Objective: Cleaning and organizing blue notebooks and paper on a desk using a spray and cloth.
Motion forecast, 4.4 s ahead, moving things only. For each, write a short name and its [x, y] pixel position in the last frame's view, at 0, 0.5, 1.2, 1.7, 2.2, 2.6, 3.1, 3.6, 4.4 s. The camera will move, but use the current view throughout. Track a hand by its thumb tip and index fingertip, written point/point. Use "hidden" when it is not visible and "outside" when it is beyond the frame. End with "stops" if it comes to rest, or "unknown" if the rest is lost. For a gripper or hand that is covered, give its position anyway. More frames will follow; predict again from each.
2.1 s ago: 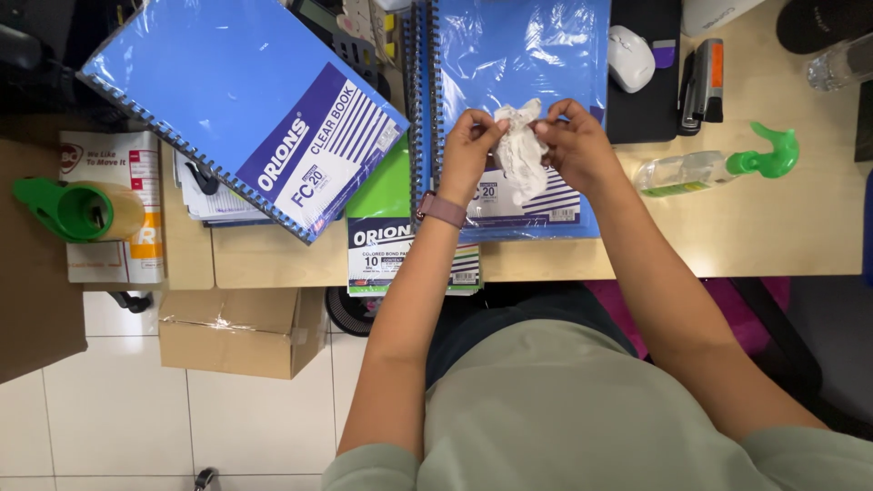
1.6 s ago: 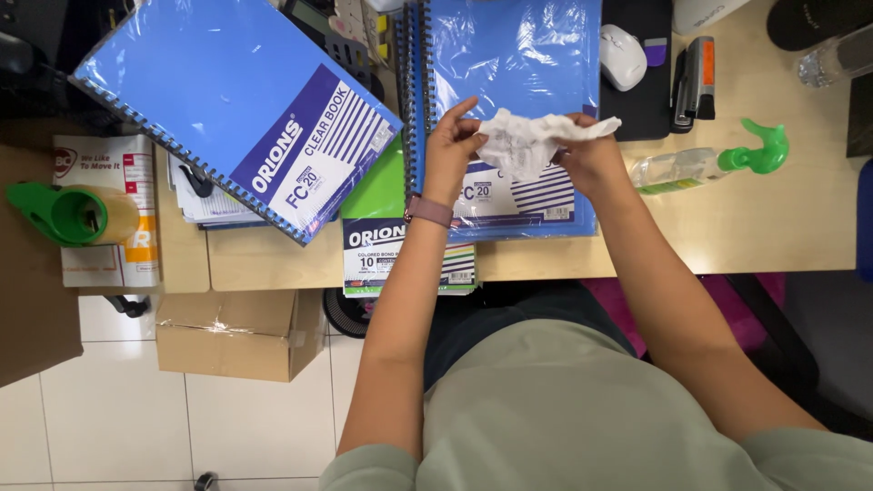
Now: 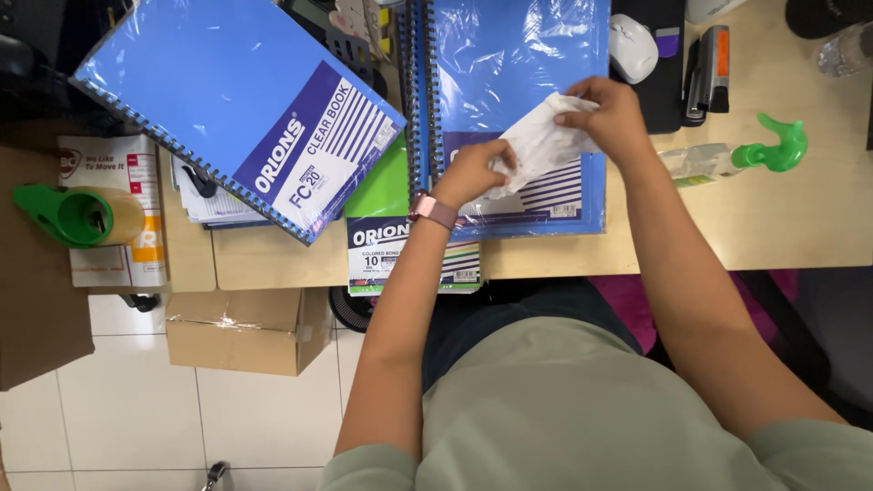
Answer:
white wiping cloth: [540, 139] [573, 135] [695, 69] [690, 73] [655, 113] [548, 113] [460, 21] [525, 51] [534, 32]
clear spray bottle with green trigger: [716, 160] [716, 160] [680, 158] [688, 163] [718, 151] stops
left hand: [508, 182]/[513, 164] [563, 140]/[567, 117] [670, 91]/[691, 61] [668, 88]/[686, 61] [654, 105]/[652, 80] [517, 120]/[496, 105] [431, 140]/[419, 115] [429, 144]/[431, 104] [439, 143]/[443, 103]
right hand: [557, 127]/[564, 95] [577, 183]/[580, 164] [671, 137]/[715, 100] [671, 142]/[702, 111] [690, 177]/[725, 174] [557, 111]/[567, 95] [439, 61]/[449, 6] [511, 90]/[509, 44] [516, 63]/[519, 27]

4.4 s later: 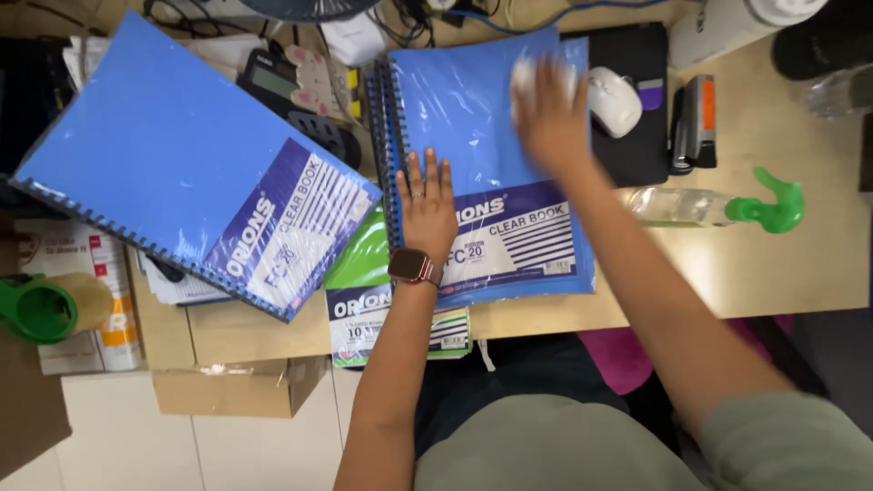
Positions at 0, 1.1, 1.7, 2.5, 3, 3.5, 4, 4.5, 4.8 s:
white wiping cloth: [536, 85] [556, 188] [463, 258] [511, 170] [501, 240] [572, 61] [560, 264] [635, 219] [591, 221]
blue spiral clear book: [483, 164] [521, 200] [521, 176] [518, 183] [499, 175] [499, 177] [501, 178] [515, 187] [508, 186]
left hand: [440, 198]/[442, 158] [507, 245]/[507, 207] [436, 226]/[433, 199] [440, 234]/[444, 190] [458, 215]/[415, 184] [456, 216]/[418, 185] [459, 215]/[415, 183] [438, 223]/[424, 202] [432, 245]/[424, 228]
right hand: [518, 115]/[520, 79] [520, 198]/[521, 183] [467, 281]/[454, 242] [518, 196]/[498, 169] [499, 271]/[492, 235] [556, 81]/[571, 45] [566, 281]/[561, 260] [645, 214]/[635, 196] [583, 228]/[612, 197]

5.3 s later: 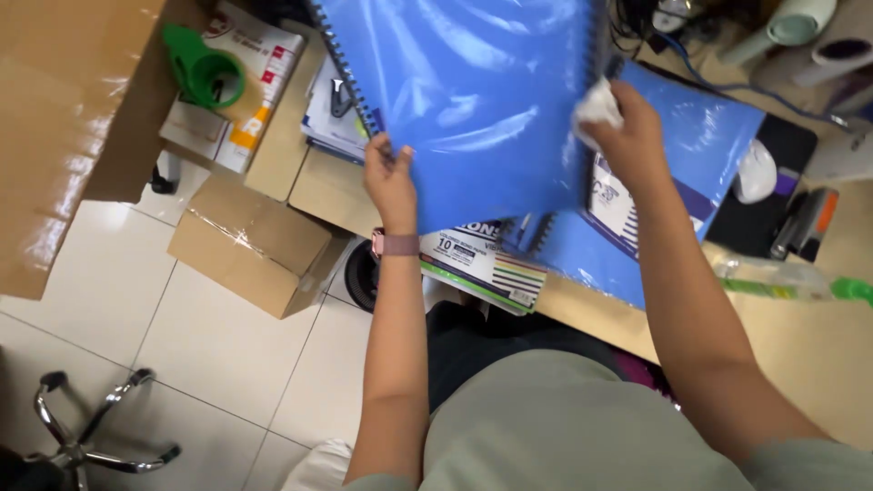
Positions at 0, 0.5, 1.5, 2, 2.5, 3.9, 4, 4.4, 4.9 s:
white wiping cloth: [596, 109] [555, 128] [585, 164] [572, 169] [637, 87] [722, 87] [700, 145] [651, 247] [757, 219]
blue spiral clear book: [471, 75] [410, 58] [411, 42] stops
blue spiral clear book: [652, 184] [652, 184] [670, 164] [672, 157] [683, 170] [664, 147] [665, 144] [667, 156] [685, 176]
left hand: [410, 148]/[393, 136] [409, 137]/[384, 101] [570, 186]/[558, 183] [559, 223]/[546, 204] [560, 225]/[547, 206] [586, 207]/[618, 185] [590, 208]/[620, 184] [583, 245]/[626, 189] [605, 209]/[595, 179]
right hand: [584, 124]/[600, 87] [545, 139]/[565, 95] [572, 194]/[593, 153] [599, 181]/[585, 167] [626, 121]/[638, 91] [687, 109]/[721, 84] [667, 170]/[697, 143] [642, 274]/[654, 247] [720, 231]/[738, 219]

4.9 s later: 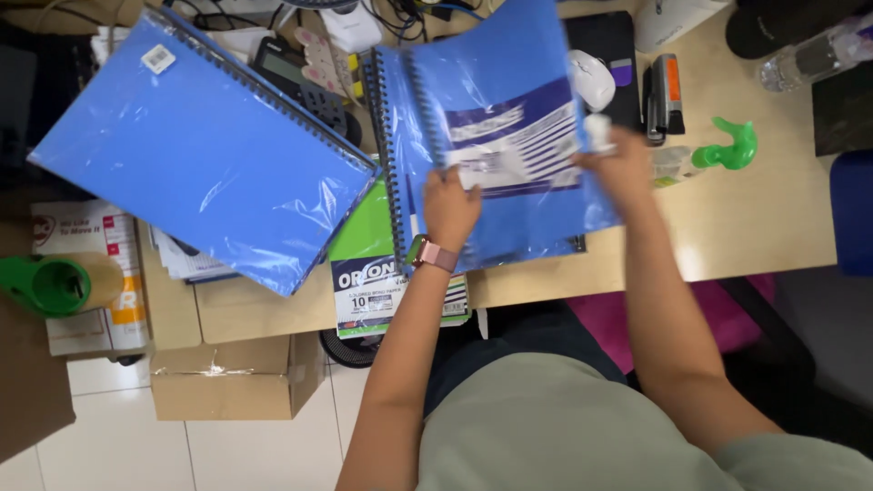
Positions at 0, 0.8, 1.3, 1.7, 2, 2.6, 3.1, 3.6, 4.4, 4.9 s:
white wiping cloth: [597, 134] [488, 166] [396, 53] [387, 71] [478, 29] [493, 46] [488, 238] [572, 154] [513, 196] [231, 232]
blue spiral clear book: [507, 136] [488, 138] [484, 136] [474, 145] [468, 152] [471, 154] [469, 143] [466, 148] [422, 169] [184, 161]
left hand: [478, 188]/[455, 165] [532, 252]/[519, 225] [524, 259]/[505, 224] [449, 186]/[399, 113] [449, 184]/[394, 115] [449, 188]/[416, 114] [453, 182]/[416, 112] [445, 184]/[383, 129] [330, 198]/[308, 177] [210, 232]/[161, 244]
right hand: [574, 161]/[584, 141] [502, 192]/[495, 166] [386, 94]/[382, 54] [393, 103]/[374, 80] [470, 56]/[472, 25] [493, 77]/[492, 50] [496, 265]/[487, 241] [571, 174]/[568, 157] [489, 213]/[492, 194] [230, 246]/[219, 226]

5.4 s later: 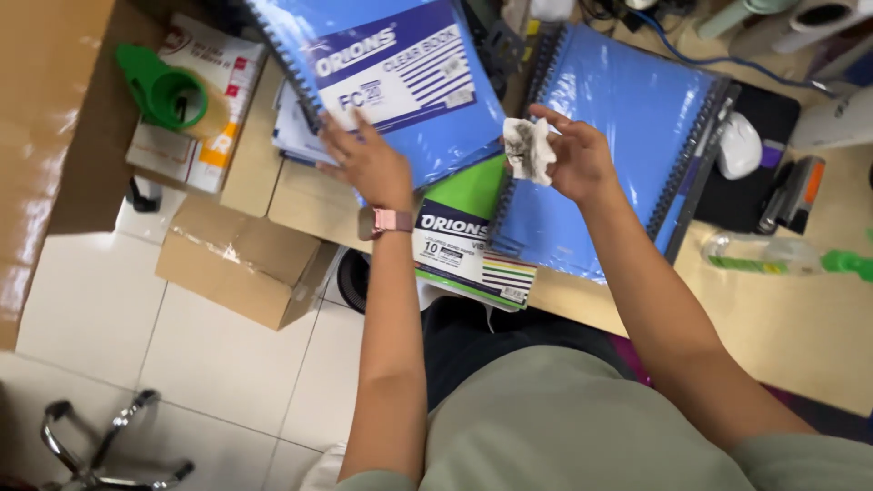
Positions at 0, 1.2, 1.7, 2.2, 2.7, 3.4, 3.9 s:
white wiping cloth: [529, 149] [743, 202] [845, 180] [853, 166] [854, 166] [589, 165] [563, 79]
clear spray bottle with green trigger: [791, 256] [791, 256] [806, 234] [808, 232] [823, 231] [775, 237] [775, 237]
blue spiral clear book: [389, 61] [337, 65] stops
left hand: [380, 146]/[350, 108] [735, 204]/[729, 179] [858, 165]/outside outside [872, 119]/outside [525, 159]/[532, 148] [507, 178]/[517, 148]
right hand: [564, 124]/[534, 108] [784, 250]/[794, 272] [802, 210]/[842, 192] [789, 203]/[822, 200] [785, 219]/[841, 214] [591, 178]/[594, 164] [547, 119]/[545, 90]

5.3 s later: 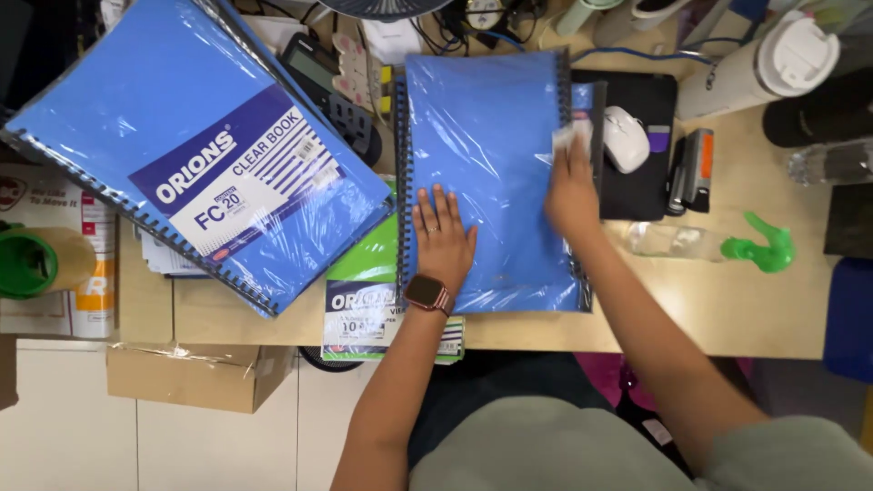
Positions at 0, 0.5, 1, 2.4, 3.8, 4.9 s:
white wiping cloth: [572, 139] [631, 257] [438, 262] [469, 250] [528, 179] [384, 151]
blue spiral clear book: [491, 180] [569, 215] [481, 203] [485, 187] [479, 231] [202, 205]
left hand: [474, 226]/[449, 193] [520, 217]/[535, 192] [411, 221]/[397, 204] [425, 241]/[402, 207] [426, 254]/[414, 226] [319, 282]/[304, 257]
right hand: [558, 175]/[562, 143] [588, 272]/[599, 241] [441, 303]/[425, 272] [493, 269]/[458, 251] [514, 242]/[503, 203] [386, 164]/[376, 139]

